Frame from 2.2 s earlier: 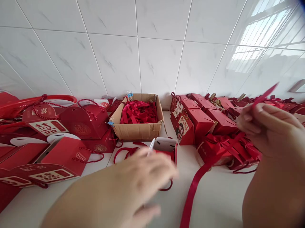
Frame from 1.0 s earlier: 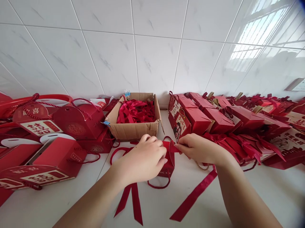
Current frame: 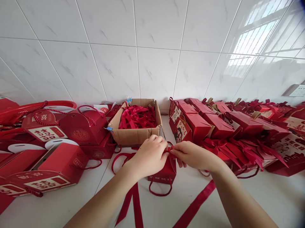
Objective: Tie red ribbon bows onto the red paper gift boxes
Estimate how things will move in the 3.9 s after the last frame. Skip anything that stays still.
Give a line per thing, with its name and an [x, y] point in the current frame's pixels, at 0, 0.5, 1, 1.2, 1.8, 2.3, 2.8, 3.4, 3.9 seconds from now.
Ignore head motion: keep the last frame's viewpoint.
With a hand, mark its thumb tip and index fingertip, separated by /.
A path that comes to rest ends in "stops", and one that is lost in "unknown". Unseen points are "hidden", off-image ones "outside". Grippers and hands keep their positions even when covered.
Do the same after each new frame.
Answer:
red satin ribbon: [207, 191] [184, 170] [158, 150] [173, 165] [173, 155] [176, 171] [175, 174] stops
left hand: [167, 151]/[166, 154] [135, 120]/[138, 125] [129, 124]/[132, 130] [164, 153]/[161, 163] [158, 152]/[150, 157] [144, 161]/[135, 162] [146, 160]/[137, 167] [149, 159]/[138, 168] [148, 150]/[141, 155]
right hand: [171, 151]/[178, 163] [186, 155]/[188, 160] [174, 142]/[170, 145] [173, 150]/[160, 146] [231, 125]/[225, 131] [162, 143]/[167, 152] [157, 148]/[162, 157] [155, 151]/[157, 158] [155, 149]/[156, 155]

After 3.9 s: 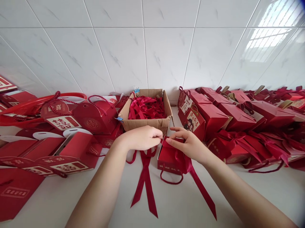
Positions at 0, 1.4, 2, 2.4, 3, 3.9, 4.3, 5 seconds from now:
red satin ribbon: [187, 163] [163, 140] [161, 141] [167, 142] [169, 143] [172, 143] [172, 144] [175, 147]
left hand: [160, 140]/[153, 144] [131, 102]/[134, 103] [140, 109]/[143, 110] [154, 141]/[146, 141] [153, 142]/[141, 145] [142, 107]/[138, 118] [135, 102]/[136, 99] [153, 90]/[138, 88]
right hand: [167, 139]/[168, 145] [199, 137]/[192, 137] [191, 146]/[186, 145] [186, 140]/[195, 148] [189, 140]/[205, 145] [229, 111]/[210, 117] [248, 114]/[230, 99] [229, 84]/[220, 97]

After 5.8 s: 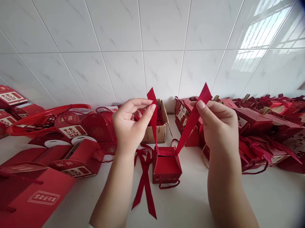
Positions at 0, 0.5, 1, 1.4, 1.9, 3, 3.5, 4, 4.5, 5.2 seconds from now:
left hand: [155, 107]/[152, 104] [153, 106]/[152, 104] [153, 105]/[153, 97] [156, 106]/[155, 99] [148, 107]/[149, 102] [148, 109]/[151, 101] [146, 107]/[146, 103] [146, 106]/[145, 101] [150, 107]/[140, 95] [150, 106]/[140, 94]
right hand: [199, 104]/[195, 107] [197, 105]/[191, 105] [197, 104]/[192, 110] [197, 102]/[192, 108] [192, 103]/[187, 108] [195, 104]/[190, 112] [192, 105]/[187, 111] [195, 105]/[189, 111] [198, 105]/[192, 111] [197, 105]/[191, 113]

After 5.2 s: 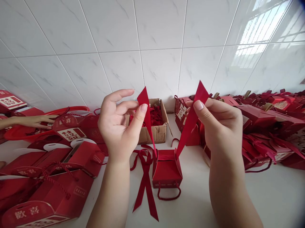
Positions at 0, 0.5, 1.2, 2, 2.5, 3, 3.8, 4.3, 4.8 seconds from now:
red satin ribbon: [166, 158] [165, 158] [162, 159] [161, 159] [160, 160] [161, 158] [165, 148] [167, 157] [168, 163]
left hand: [147, 106]/[135, 94] [171, 120]/[166, 102] [167, 119]/[167, 115] [165, 131]/[167, 122] [157, 130]/[163, 120] [147, 138]/[159, 125] [137, 148]/[140, 141] [125, 159]/[121, 166] [122, 173]/[123, 180]
right hand: [196, 104]/[190, 112] [169, 121]/[164, 121] [170, 114]/[170, 129] [175, 143]/[170, 146] [170, 135]/[163, 135] [171, 134]/[163, 131] [209, 136]/[204, 140] [219, 159]/[222, 169] [220, 167]/[224, 175]

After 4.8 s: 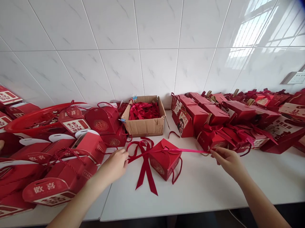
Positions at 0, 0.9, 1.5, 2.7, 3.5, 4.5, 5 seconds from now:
small red paper gift box: [165, 159] [168, 158] [169, 158] [169, 159] [170, 160] [171, 163] [171, 163]
red satin ribbon: [165, 149] [169, 151] [169, 150] [169, 152] [170, 152] [173, 147] [171, 147]
left hand: [124, 159]/[126, 165] [130, 149]/[129, 154] [171, 159]/[167, 145] [159, 146]/[155, 145] [155, 151]/[147, 160] [178, 141]/[172, 140] [167, 139]/[164, 137]
right hand: [209, 151]/[212, 158] [228, 166]/[227, 169] [181, 155]/[178, 148] [178, 158]/[184, 157] [181, 152]/[189, 161] [175, 146]/[171, 144] [172, 148]/[171, 152]

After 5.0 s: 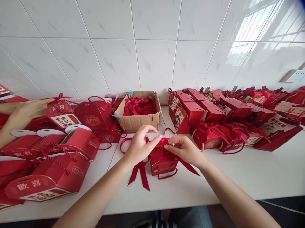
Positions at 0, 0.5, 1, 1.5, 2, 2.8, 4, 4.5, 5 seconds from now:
small red paper gift box: [163, 160] [163, 160] [163, 160] [162, 163] [162, 163] [161, 163] [161, 162] [159, 161] [157, 165]
red satin ribbon: [164, 144] [163, 147] [163, 147] [165, 144] [164, 144] [163, 146] [162, 147] [160, 146] [162, 151]
left hand: [160, 136]/[157, 135] [155, 149]/[150, 157] [142, 153]/[148, 152] [166, 140]/[169, 143] [165, 138]/[160, 140] [160, 149]/[161, 149] [158, 147]/[160, 147] [156, 147]/[156, 145] [158, 152]/[160, 152]
right hand: [164, 145]/[164, 150] [164, 148]/[162, 155] [164, 147]/[161, 152] [165, 153]/[167, 160] [162, 148]/[167, 159] [165, 145]/[169, 144] [164, 149]/[162, 151] [161, 148]/[158, 152] [170, 153]/[166, 152]

